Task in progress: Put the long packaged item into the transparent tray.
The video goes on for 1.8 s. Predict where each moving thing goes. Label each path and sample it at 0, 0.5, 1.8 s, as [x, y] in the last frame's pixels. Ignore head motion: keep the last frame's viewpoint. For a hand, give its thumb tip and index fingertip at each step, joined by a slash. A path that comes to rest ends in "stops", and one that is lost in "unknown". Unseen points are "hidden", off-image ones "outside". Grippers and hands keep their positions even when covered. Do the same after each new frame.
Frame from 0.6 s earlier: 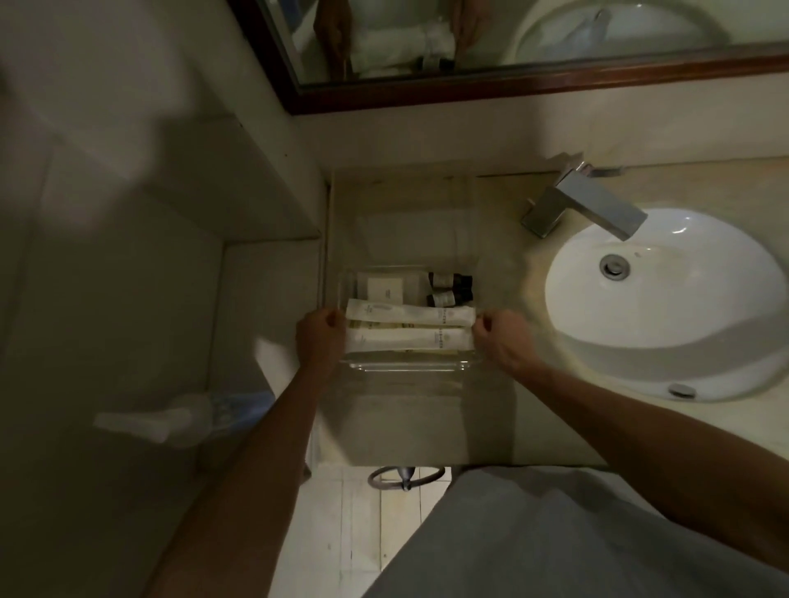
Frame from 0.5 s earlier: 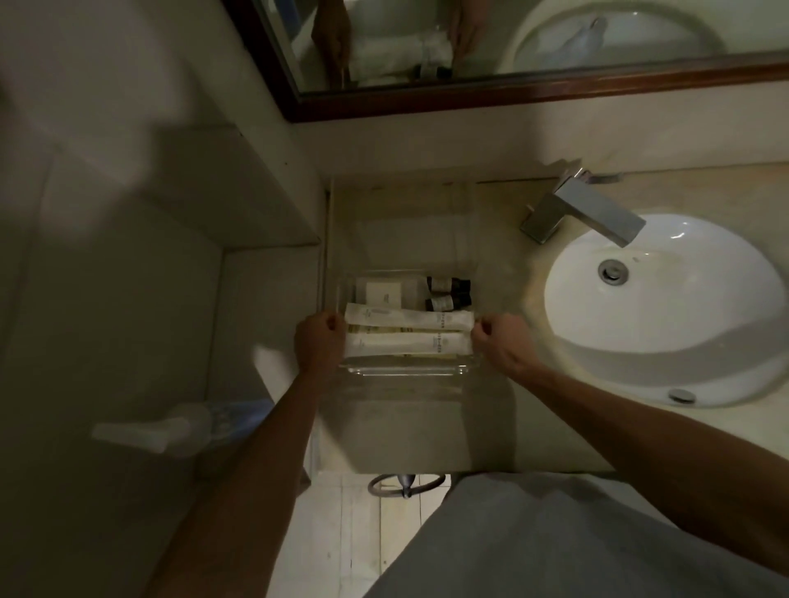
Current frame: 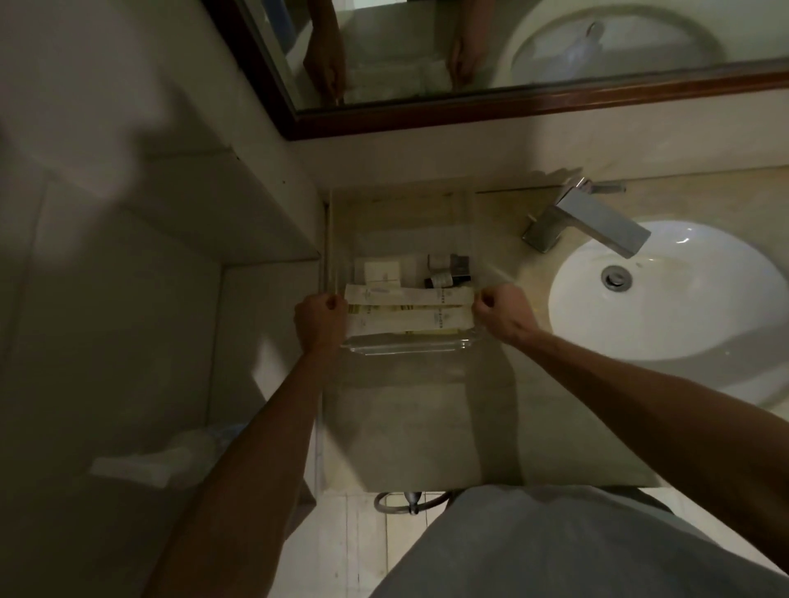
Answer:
transparent tray of toiletries: [408, 305] [407, 297] [404, 239]
left hand: [338, 301]/[342, 315] [395, 347]/[379, 305] [370, 291]/[362, 237]
right hand: [475, 300]/[474, 313] [457, 335]/[460, 300] [446, 288]/[459, 234]

